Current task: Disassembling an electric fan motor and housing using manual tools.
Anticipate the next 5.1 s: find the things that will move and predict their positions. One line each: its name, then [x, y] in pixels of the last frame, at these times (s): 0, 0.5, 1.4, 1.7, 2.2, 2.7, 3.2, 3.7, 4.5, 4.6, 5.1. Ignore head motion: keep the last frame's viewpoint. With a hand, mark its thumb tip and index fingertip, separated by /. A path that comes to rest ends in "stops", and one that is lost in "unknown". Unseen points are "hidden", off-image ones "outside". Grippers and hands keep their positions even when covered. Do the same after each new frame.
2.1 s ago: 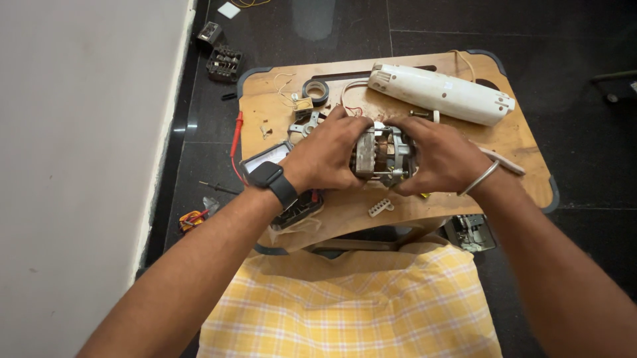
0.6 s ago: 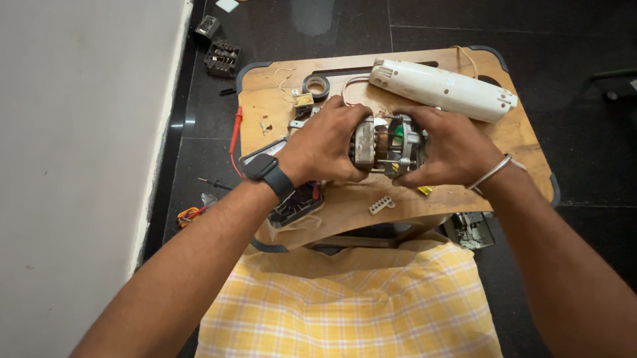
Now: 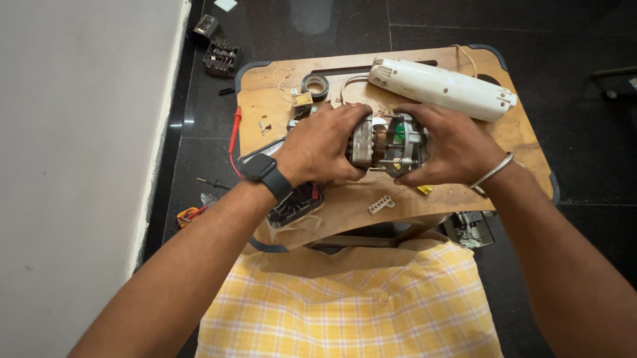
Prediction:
motor stator with copper windings and wires: [362, 142] [362, 140] [360, 134] [355, 127] [334, 102] [339, 105] [371, 88] [382, 65] [358, 63] [365, 65] [356, 46]
metal motor end bracket with gearbox: [409, 145] [412, 143] [422, 137] [437, 124] [420, 133] [418, 136] [427, 133] stops
motor rotor with steel shaft: [377, 142] [379, 142] [379, 137] [375, 130] [356, 101] [362, 103] [394, 80] [392, 50] [355, 53] [361, 58] [350, 117]
left hand: [357, 172]/[365, 110] [357, 169]/[370, 105] [357, 163]/[368, 98] [351, 156]/[361, 94] [342, 135]/[332, 69] [349, 141]/[340, 71] [395, 133]/[368, 53] [408, 103]/[372, 29] [364, 61]/[352, 40] [370, 66]/[357, 39] [367, 59]/[356, 26]
right hand: [405, 189]/[402, 108] [403, 184]/[406, 112] [409, 180]/[414, 105] [420, 171]/[431, 91] [415, 171]/[431, 109] [414, 180]/[425, 107] [352, 149]/[348, 126] [364, 133]/[351, 140] [348, 153]/[337, 163] [353, 147]/[344, 152] [346, 162]/[340, 156]

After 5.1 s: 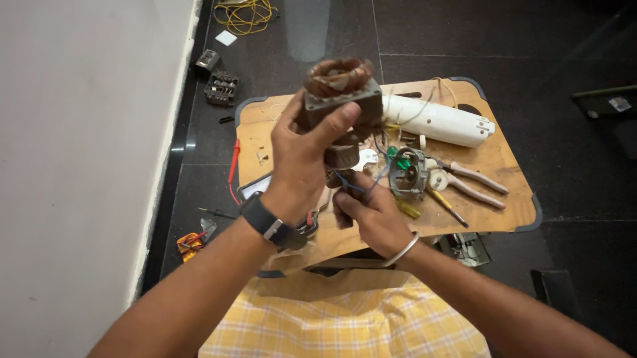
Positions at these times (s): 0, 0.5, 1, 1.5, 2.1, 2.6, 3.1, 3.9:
motor stator with copper windings and wires: [342, 99] [297, 84] [310, 105] [322, 119] [325, 119] [331, 136] [335, 140] [327, 139]
motor rotor with steel shaft: [341, 155] [329, 186] [346, 204] [335, 201] [342, 201] stops
left hand: [352, 113]/[342, 81] [309, 93]/[288, 56] [322, 113]/[306, 85] [335, 127]/[314, 104] [322, 120]/[322, 109] [317, 119]/[335, 118] [324, 125]/[344, 123] [312, 120]/[341, 133]
right hand: [339, 196]/[334, 191] [341, 210]/[347, 215] [360, 219]/[379, 227] [363, 218]/[365, 206] [374, 162]/[390, 143] [362, 173]/[380, 116] [379, 140]/[384, 128] [396, 154]/[396, 145]

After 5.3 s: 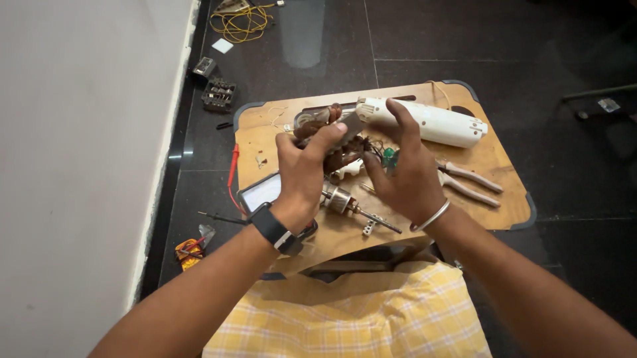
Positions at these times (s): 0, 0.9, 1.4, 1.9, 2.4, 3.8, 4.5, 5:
motor stator with copper windings and wires: [334, 137] [343, 148] [363, 137] [360, 153] [359, 145] [403, 163] [425, 166] [414, 177]
left hand: [334, 126]/[324, 123] [321, 127]/[353, 134] [340, 129]/[374, 144] [344, 127]/[372, 148] [371, 179]/[345, 123] [385, 190]/[393, 146] [390, 200]/[396, 142] [384, 202]/[385, 150]
right hand: [362, 155]/[389, 99] [338, 200]/[361, 121] [371, 174]/[391, 110] [385, 190]/[390, 120] [406, 162]/[407, 149] [433, 193]/[435, 186] [444, 195]/[447, 183] [436, 182]/[435, 170]

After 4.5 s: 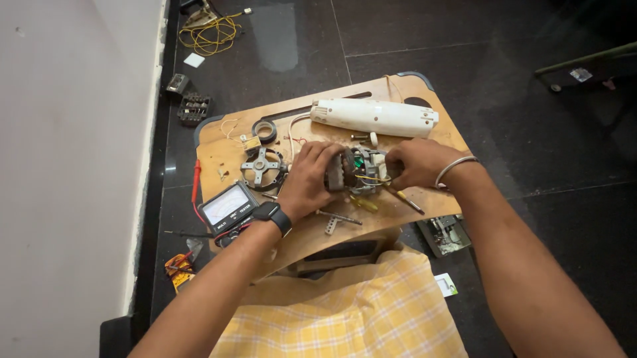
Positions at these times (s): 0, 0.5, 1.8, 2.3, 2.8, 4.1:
motor stator with copper windings and wires: [337, 171] [331, 182] [333, 210] stops
metal motor end bracket with gearbox: [367, 170] [367, 170] [367, 170] [367, 170] [360, 173] [359, 160]
left hand: [345, 200]/[341, 146] [339, 203]/[332, 154] [380, 160]/[373, 148] [356, 151]/[368, 167] [338, 168]/[333, 170] [346, 172]/[354, 166]
right hand: [394, 191]/[398, 178] [384, 179]/[384, 168] [371, 152]/[370, 149] [365, 164]/[361, 156] [380, 206]/[349, 142] [366, 196]/[353, 136]

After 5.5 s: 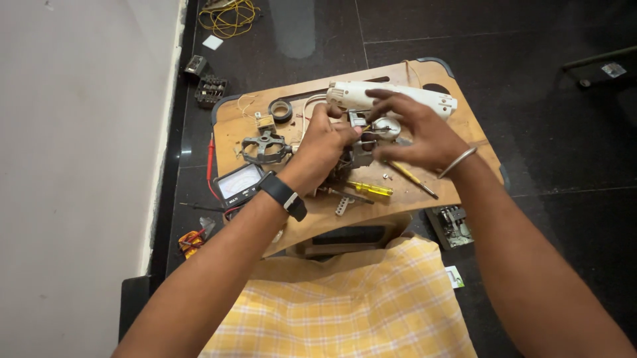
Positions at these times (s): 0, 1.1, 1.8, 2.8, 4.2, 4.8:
metal motor end bracket with gearbox: [363, 135] [369, 142] [378, 163] [373, 172] [369, 175] [370, 179]
left hand: [359, 129]/[346, 116] [367, 131]/[368, 117] [368, 148]/[380, 137] [366, 152]/[366, 140] [354, 180]/[356, 144] [335, 187]/[345, 145]
right hand: [371, 161]/[371, 125] [398, 120]/[400, 122] [407, 129]/[405, 129] [385, 181]/[369, 138] [398, 174]/[395, 164] [388, 208]/[387, 140]

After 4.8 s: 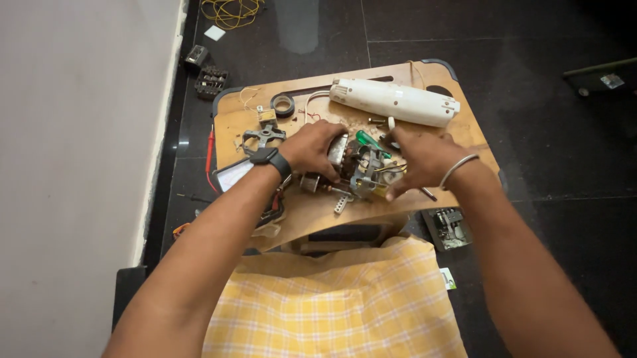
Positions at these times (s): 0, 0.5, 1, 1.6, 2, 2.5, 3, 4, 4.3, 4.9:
motor stator with copper windings and wires: [338, 153] [341, 149] [338, 140] [336, 142] [338, 145] [339, 149] [349, 154] [361, 164] stops
metal motor end bracket with gearbox: [369, 172] [369, 168] [369, 162] [369, 156] [370, 160] [373, 161] [376, 162] [382, 164] stops
left hand: [334, 180]/[345, 138] [339, 173]/[345, 125] [341, 166]/[341, 124] [338, 170]/[345, 122] [340, 171]/[344, 124] [341, 173]/[344, 123] [341, 175]/[352, 130] [348, 183]/[352, 144] [356, 182]/[354, 136] [361, 184]/[361, 135]
right hand: [386, 201]/[386, 134] [384, 196]/[380, 141] [386, 187]/[388, 143] [386, 176]/[389, 145] [390, 177]/[390, 137] [393, 169]/[406, 150] [408, 158]/[402, 159] [401, 191]/[375, 126] [379, 195]/[380, 136] [378, 197]/[382, 138]

